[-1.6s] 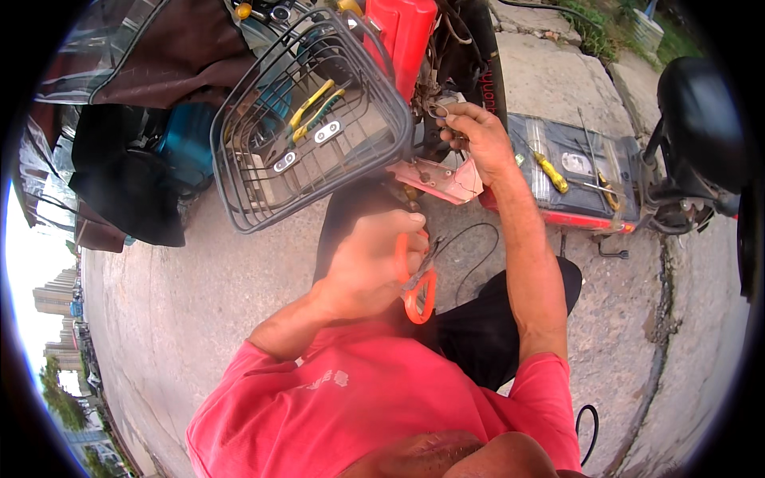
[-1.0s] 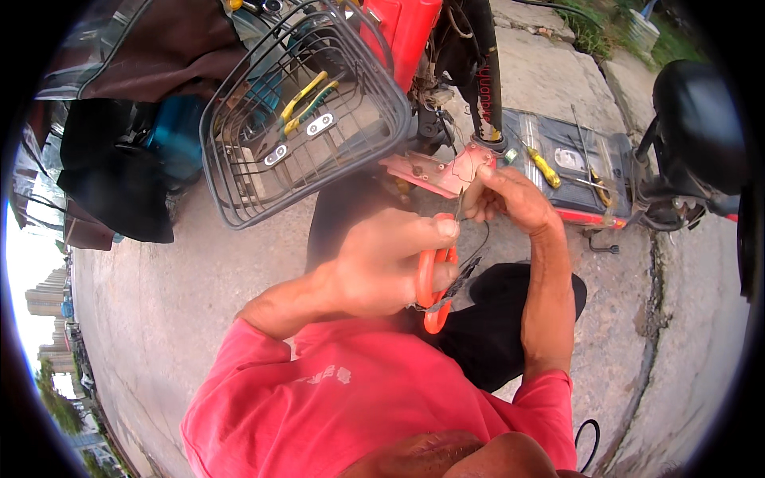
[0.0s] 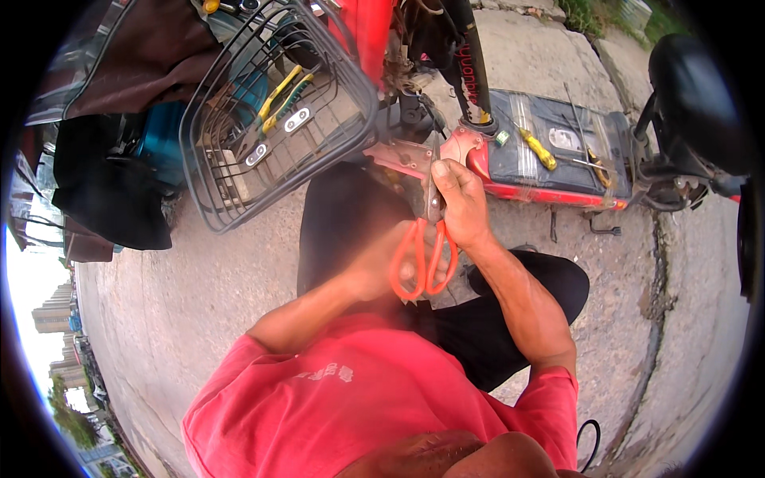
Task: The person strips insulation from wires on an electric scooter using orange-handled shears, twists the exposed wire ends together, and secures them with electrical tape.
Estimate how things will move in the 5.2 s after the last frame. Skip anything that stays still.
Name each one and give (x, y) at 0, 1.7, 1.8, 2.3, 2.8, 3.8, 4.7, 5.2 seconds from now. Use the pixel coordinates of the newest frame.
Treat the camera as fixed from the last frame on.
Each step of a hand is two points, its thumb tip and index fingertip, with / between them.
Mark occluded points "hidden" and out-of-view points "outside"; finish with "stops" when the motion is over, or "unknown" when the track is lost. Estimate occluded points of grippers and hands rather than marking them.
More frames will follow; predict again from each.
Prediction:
orange-handled shears: (432, 215) (388, 177) (387, 176) (387, 169) (393, 161) (400, 145) (394, 154) (362, 211)
left hand: (417, 268)/(441, 234) (398, 211)/(403, 179) (398, 207)/(403, 177) (400, 203)/(399, 179) (404, 196)/(408, 165) (411, 176)/(411, 152) (406, 186)/(406, 162) (360, 239)/(362, 199)
right hand: (436, 164)/(425, 187) (444, 104)/(431, 103) (444, 104)/(430, 103) (432, 106)/(428, 99) (433, 112)/(429, 99) (438, 111)/(434, 99) (429, 92)/(430, 89) (408, 90)/(414, 82)

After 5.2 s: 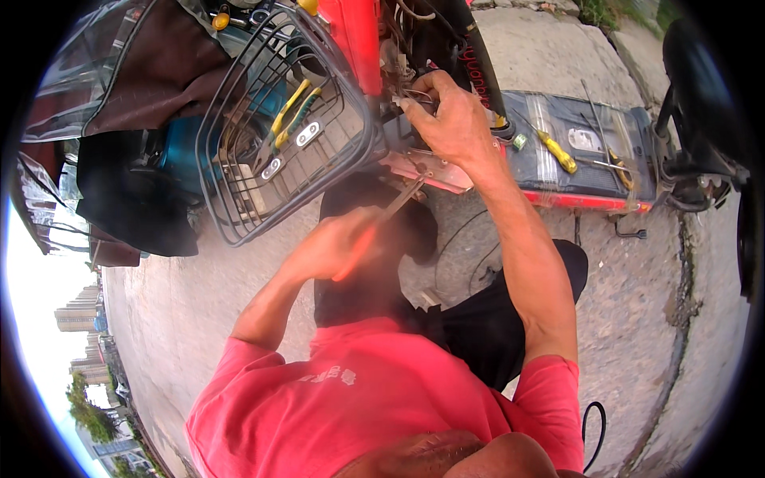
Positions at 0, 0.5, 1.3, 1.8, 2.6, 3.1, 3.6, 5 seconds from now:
orange-handled shears: (378, 222) (373, 216) (453, 186) (503, 163) (531, 143) (534, 140) (516, 160) (532, 141)
left hand: (375, 251)/(377, 211) (385, 253)/(383, 211) (444, 223)/(437, 176) (430, 171)/(400, 133) (415, 89)/(419, 94) (421, 108)/(432, 108) (415, 109)/(420, 104) (410, 123)/(415, 112)
right hand: (415, 99)/(421, 90) (401, 118)/(407, 108) (439, 208)/(443, 182) (494, 162)/(493, 165) (540, 145)/(550, 145) (542, 140)/(549, 138) (483, 99)/(488, 93) (541, 134)/(547, 123)

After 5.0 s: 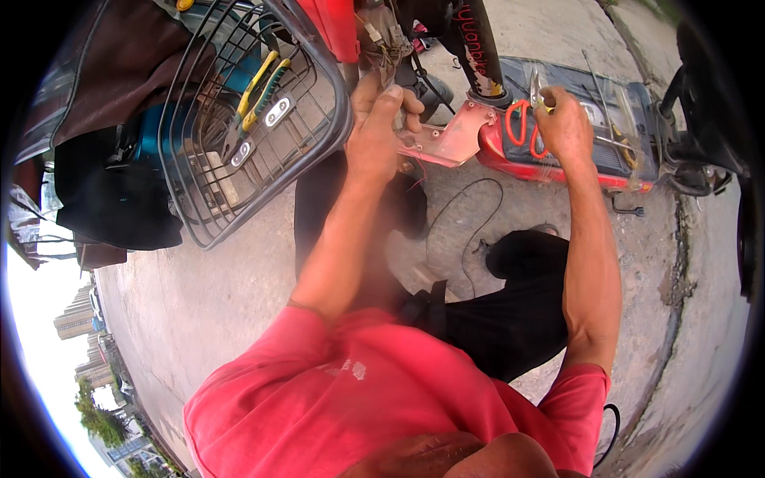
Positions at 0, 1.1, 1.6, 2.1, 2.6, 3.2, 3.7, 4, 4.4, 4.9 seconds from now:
orange-handled shears: (532, 112) (469, 161) (434, 167) (428, 161) (415, 159) (488, 127) (539, 135) (530, 125) (543, 135) (543, 135)
scooter wire bundle with white connector: (391, 76) (388, 76) (386, 70) (388, 71) (388, 70) (386, 84) (391, 83) (389, 83) (395, 91) (392, 93)
left hand: (394, 92)/(400, 79) (390, 90)/(391, 72) (380, 87)/(395, 80) (381, 87)/(398, 80) (384, 89)/(397, 78) (379, 90)/(389, 82) (385, 91)/(397, 83) (387, 89)/(399, 81) (385, 88)/(405, 88) (386, 93)/(408, 100)
right hand: (542, 105)/(548, 94) (462, 207)/(441, 151) (425, 201)/(401, 158) (413, 187)/(391, 156) (396, 177)/(391, 164) (478, 139)/(493, 119) (544, 151)/(555, 131) (528, 134)/(537, 118) (396, 83)/(385, 86) (394, 71)/(386, 78)

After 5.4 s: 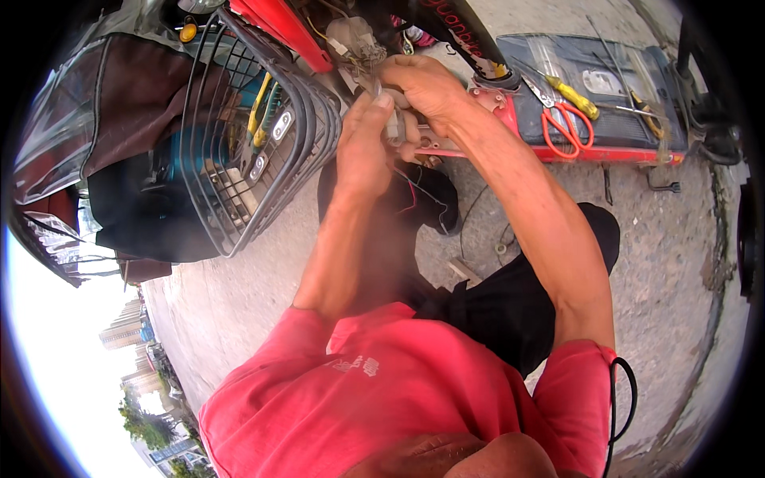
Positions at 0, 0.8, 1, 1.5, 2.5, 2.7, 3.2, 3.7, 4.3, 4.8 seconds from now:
scooter wire bundle with white connector: (382, 93) (379, 95) (378, 95) (378, 97) (383, 98) (387, 99) (392, 84) (394, 83) stops
left hand: (381, 96)/(403, 102) (370, 93)/(399, 100) (372, 94)/(400, 101) (373, 97)/(398, 108) (379, 101)/(407, 109) (403, 109)/(413, 107) (402, 110)/(386, 91) (391, 89)/(389, 83) (386, 80)/(389, 84) (384, 81)/(386, 85)
right hand: (379, 70)/(373, 80) (378, 73)/(364, 74) (380, 76)/(370, 76) (381, 73)/(376, 74) (387, 77)/(386, 80) (390, 92)/(390, 96) (406, 91)/(399, 85) (412, 88)/(405, 88) (411, 75)/(405, 80) (418, 54)/(412, 63)

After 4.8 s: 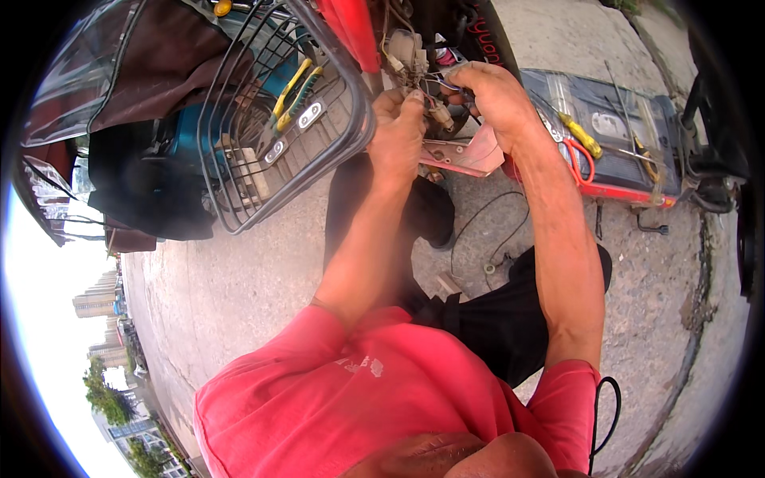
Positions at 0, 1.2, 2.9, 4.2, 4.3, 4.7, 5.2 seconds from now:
scooter wire bundle with white connector: (429, 93) (400, 93) (397, 92) (395, 105) (397, 106) (404, 101) (413, 103)
left hand: (416, 91)/(416, 96) (390, 85)/(396, 106) (396, 89)/(397, 115) (381, 103)/(395, 134) (382, 103)/(398, 133) (385, 103)/(408, 122) (397, 111)/(419, 119)
right hand: (453, 74)/(445, 81) (439, 80)/(441, 87) (410, 82)/(401, 84) (424, 89)/(412, 91) (425, 93)/(413, 94) (449, 87)/(446, 88) (462, 88)/(458, 98)

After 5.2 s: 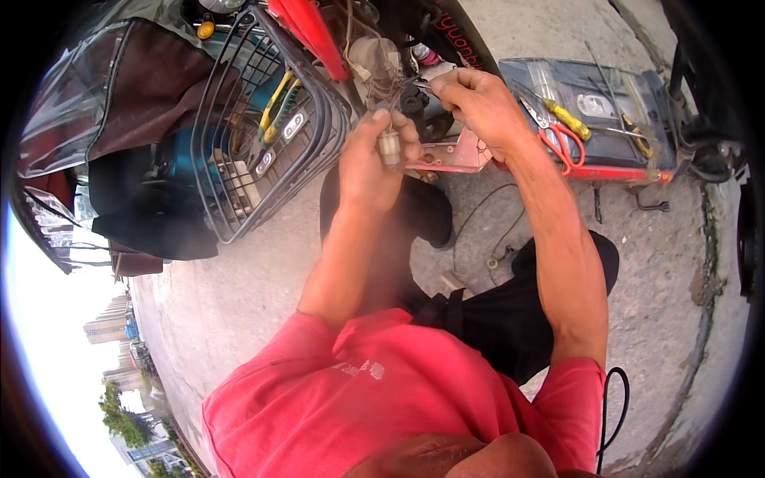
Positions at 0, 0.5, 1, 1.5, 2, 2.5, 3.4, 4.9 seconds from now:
scooter wire bundle with white connector: (391, 105) (391, 109) (399, 109) (403, 108) (382, 105) (376, 103) (374, 108) (405, 106)
left hand: (376, 115)/(398, 120) (366, 125)/(394, 128) (378, 132)/(405, 136) (417, 102)/(428, 105) (376, 82)/(397, 82) (369, 83)/(397, 89) (395, 103)/(398, 83) (410, 99)/(414, 106)
right hand: (437, 85)/(435, 95) (441, 103)/(441, 107) (449, 98)/(439, 106) (456, 118)/(450, 117) (452, 122)/(454, 116) (452, 127)/(451, 116) (401, 92)/(402, 97) (438, 90)/(431, 97)

